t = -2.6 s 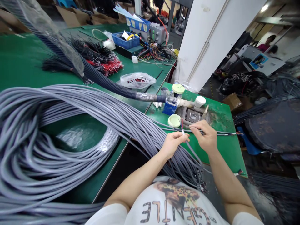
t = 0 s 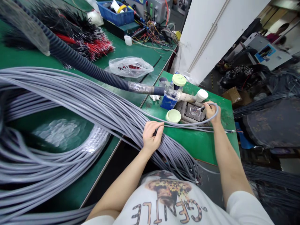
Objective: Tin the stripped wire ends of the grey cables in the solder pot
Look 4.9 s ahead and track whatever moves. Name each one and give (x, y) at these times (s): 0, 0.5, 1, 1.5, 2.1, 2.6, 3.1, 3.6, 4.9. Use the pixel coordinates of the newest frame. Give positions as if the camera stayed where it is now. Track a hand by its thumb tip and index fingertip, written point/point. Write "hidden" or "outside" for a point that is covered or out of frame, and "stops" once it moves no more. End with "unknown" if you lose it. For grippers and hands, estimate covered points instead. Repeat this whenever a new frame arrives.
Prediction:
grey cable with stripped wire ends: (212, 117) (224, 157) (194, 164) (193, 168) (197, 170) (213, 176) hidden hidden hidden
grey cable with stripped wire ends: (197, 129) (197, 129) (197, 129) (197, 129) (197, 129) (197, 129) (209, 135) (235, 184) (219, 163)
left hand: (162, 128)/(164, 125) (172, 136)/(175, 132) (186, 150)/(187, 154) (188, 158)/(191, 155) (194, 162)/(196, 158) (215, 171)/(215, 174) (199, 134)/(198, 132) (202, 174)/(201, 173) (209, 147)/(204, 147)
right hand: (206, 104)/(204, 106) (208, 135)/(206, 130) (198, 172)/(188, 171) (197, 176)/(188, 174) (199, 179)/(192, 177) (210, 191)/(203, 184) (204, 191)/(198, 183) (236, 162)/(224, 157) (210, 157)/(203, 159)

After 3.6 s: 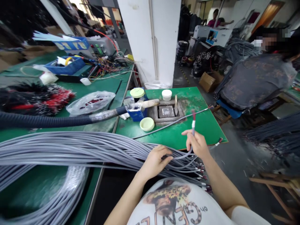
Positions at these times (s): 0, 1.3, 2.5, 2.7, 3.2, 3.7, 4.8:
grey cable with stripped wire ends: (190, 150) (171, 140) (168, 139) (166, 139) (164, 140) (173, 150) (170, 135)
left hand: (172, 157)/(173, 157) (162, 133)/(162, 134) (162, 138)/(163, 136) (159, 132)/(161, 131) (159, 132)/(158, 132) (162, 137)/(162, 138) (135, 138)/(137, 138)
right hand: (190, 133)/(184, 134) (169, 140)/(167, 144) (166, 139)/(167, 148) (164, 139)/(164, 146) (163, 142)/(166, 148) (164, 134)/(162, 135) (144, 119)/(146, 121)

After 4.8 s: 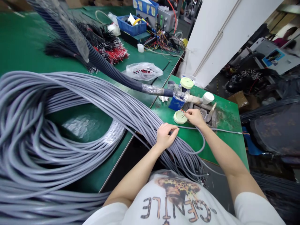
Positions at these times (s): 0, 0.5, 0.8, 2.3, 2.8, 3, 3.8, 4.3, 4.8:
grey cable with stripped wire ends: (204, 142) (205, 141) (212, 138) (205, 139) (210, 138) (213, 136) (211, 136) (224, 148) (233, 159)
left hand: (178, 130)/(178, 130) (178, 129)/(178, 130) (178, 129)/(178, 130) (178, 129)/(178, 130) (178, 129)/(178, 130) (179, 129)/(178, 130) (179, 129)/(179, 129) (199, 134)/(197, 129) (225, 137)/(222, 135)
right hand: (186, 114)/(185, 117) (190, 113)/(189, 115) (204, 112)/(204, 114) (186, 113)/(185, 115) (197, 111)/(196, 113) (205, 111)/(204, 113) (205, 113)/(204, 114) (216, 125)/(215, 130) (229, 142)/(223, 137)

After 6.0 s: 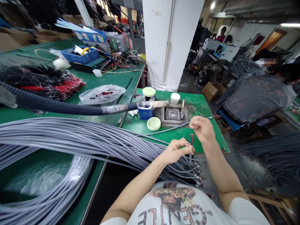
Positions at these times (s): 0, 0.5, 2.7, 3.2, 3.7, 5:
grey cable with stripped wire ends: (191, 156) (182, 153) hidden (182, 115) (184, 118) (175, 155)
left hand: (192, 149)/(192, 152) (181, 144)/(183, 146) (144, 138)/(145, 136) (145, 138)/(146, 136) (144, 138)/(145, 135) (170, 146)/(175, 146)
right hand: (193, 121)/(195, 125) (178, 132)/(181, 135) unknown

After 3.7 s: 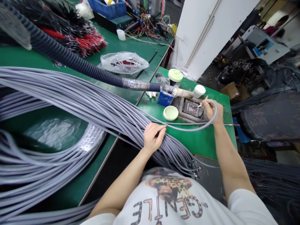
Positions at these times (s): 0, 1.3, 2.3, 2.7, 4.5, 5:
grey cable with stripped wire ends: (211, 121) (198, 164) (198, 165) (201, 167) hidden hidden
grey cable with stripped wire ends: (195, 124) (195, 124) (195, 124) (195, 124) (206, 126) (199, 124)
left hand: (164, 130)/(166, 128) (195, 152)/(198, 152) (196, 148)/(194, 154) (200, 148)/(196, 152) (207, 135)/(205, 132) (200, 129)/(198, 125)
right hand: (204, 103)/(202, 104) (204, 171)/(196, 168) (203, 170)/(196, 167) unknown

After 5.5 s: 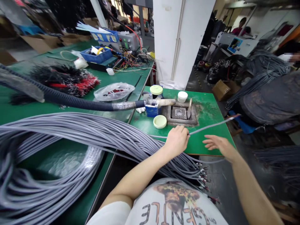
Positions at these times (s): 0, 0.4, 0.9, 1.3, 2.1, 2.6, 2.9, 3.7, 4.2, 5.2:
grey cable with stripped wire ends: (195, 132) (193, 140) (179, 151) (174, 148) (173, 146) (172, 146) (171, 146) (171, 146) (169, 146) (177, 151)
left hand: (188, 136)/(186, 136) (182, 154)/(182, 148) (176, 148)/(178, 149) (167, 140)/(166, 140) (165, 137)/(166, 138) (166, 136)/(166, 138) (165, 136)/(163, 137) (163, 139)/(163, 140) (164, 136)/(164, 137) (170, 144)/(169, 142)

